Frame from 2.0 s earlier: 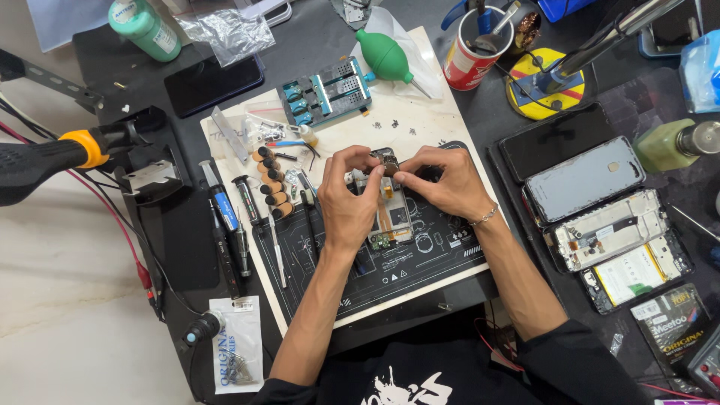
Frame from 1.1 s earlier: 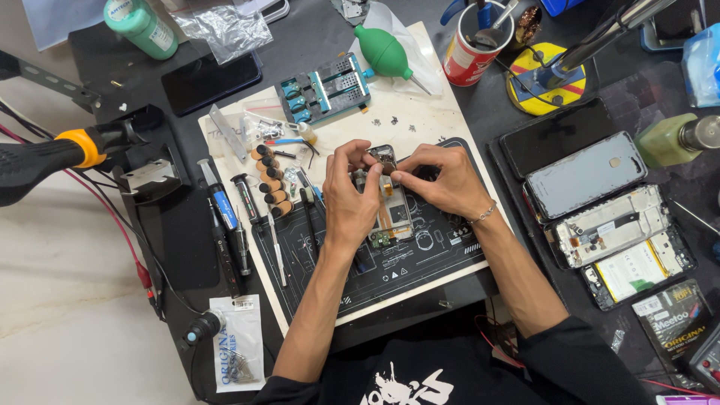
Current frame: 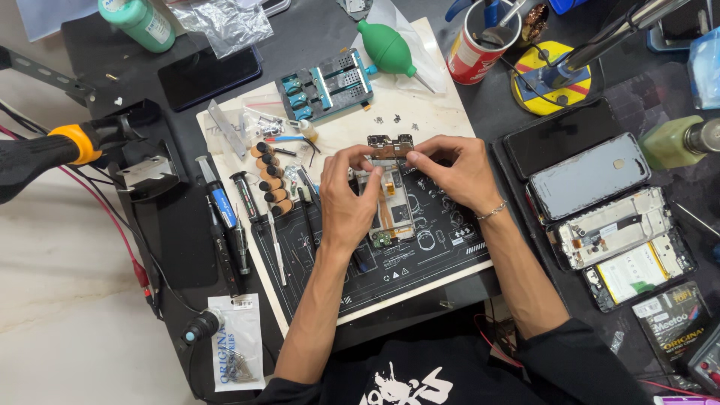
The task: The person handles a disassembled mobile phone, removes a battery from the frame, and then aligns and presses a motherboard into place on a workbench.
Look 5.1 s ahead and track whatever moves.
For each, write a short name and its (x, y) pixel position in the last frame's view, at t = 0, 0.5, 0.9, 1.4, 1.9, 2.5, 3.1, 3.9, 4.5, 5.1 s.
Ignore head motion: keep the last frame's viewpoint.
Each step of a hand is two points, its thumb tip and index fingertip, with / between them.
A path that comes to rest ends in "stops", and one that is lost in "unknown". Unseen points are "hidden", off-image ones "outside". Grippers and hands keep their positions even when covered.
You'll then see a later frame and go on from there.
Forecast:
phone motherboard: (390, 147) (388, 154) (397, 154) (400, 153) (400, 152) (397, 154) (397, 155) (400, 155) (402, 155) (407, 157)
left hand: (379, 170)/(368, 150) (375, 166)/(367, 146) (386, 173)/(384, 150) (390, 173)/(391, 152) (393, 173)/(394, 153) (391, 174)/(396, 156) (382, 178)/(396, 159) (385, 175)/(397, 154) (392, 177)/(399, 157) (389, 187)/(406, 162)
right hand: (412, 158)/(412, 151) (409, 162)/(408, 158) (416, 144)/(414, 150) (413, 145)/(413, 149) (410, 140)/(410, 145) (408, 142)/(407, 147) (406, 143)/(407, 148) (412, 140)/(413, 145) (416, 137)/(415, 144) (418, 139)/(417, 145)

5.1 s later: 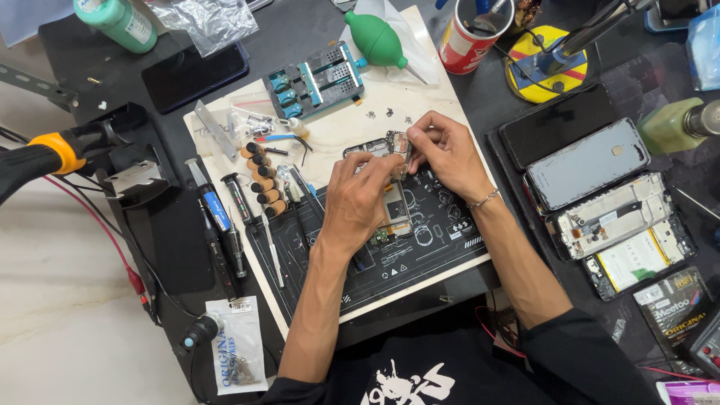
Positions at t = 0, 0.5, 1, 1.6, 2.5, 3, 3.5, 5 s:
phone motherboard: (399, 152) (399, 151) (392, 147) (382, 151) (374, 161) (375, 162) (374, 164) (381, 157)
left hand: (382, 183)/(398, 158) (387, 178)/(398, 159) (368, 165)/(365, 149) (365, 163)/(354, 150) (359, 158)/(334, 149) (358, 159)/(332, 149) (358, 161)/(334, 146) (359, 161)/(354, 153)
right hand: (410, 132)/(410, 138) (413, 131)/(410, 138) (412, 137)/(412, 136) (404, 158)/(399, 142) (393, 181)/(391, 167) (392, 184)/(392, 170) (393, 185)/(392, 171) (407, 156)/(399, 148)

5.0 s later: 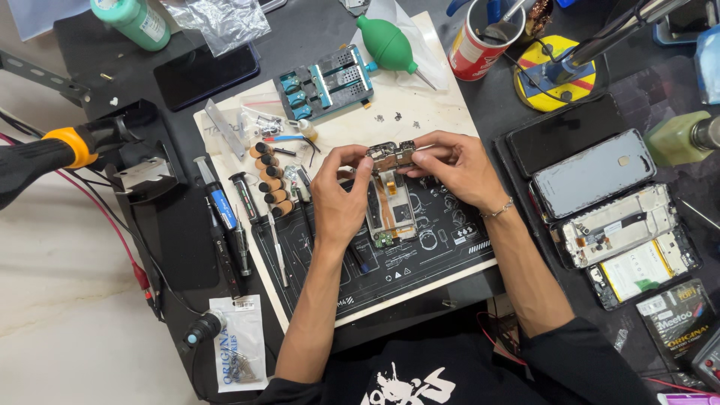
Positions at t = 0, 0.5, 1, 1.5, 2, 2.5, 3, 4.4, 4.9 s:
phone motherboard: (391, 156) (393, 154) (392, 148) (393, 151) (392, 172) stops
left hand: (369, 159)/(365, 151) (369, 160)/(367, 151) (362, 161)/(369, 154) (371, 161)/(368, 152) (373, 163)/(371, 161) (375, 165)/(372, 163) (375, 165)/(373, 163) (372, 169)/(373, 154) (383, 179)/(382, 165)
right hand: (417, 156)/(409, 147) (419, 156)/(412, 145) (420, 156)/(417, 135) (421, 152)/(417, 137) (405, 174)/(398, 163) (401, 178)/(398, 168) (401, 178)/(395, 165) (406, 172)/(403, 170) (406, 173)/(401, 172)

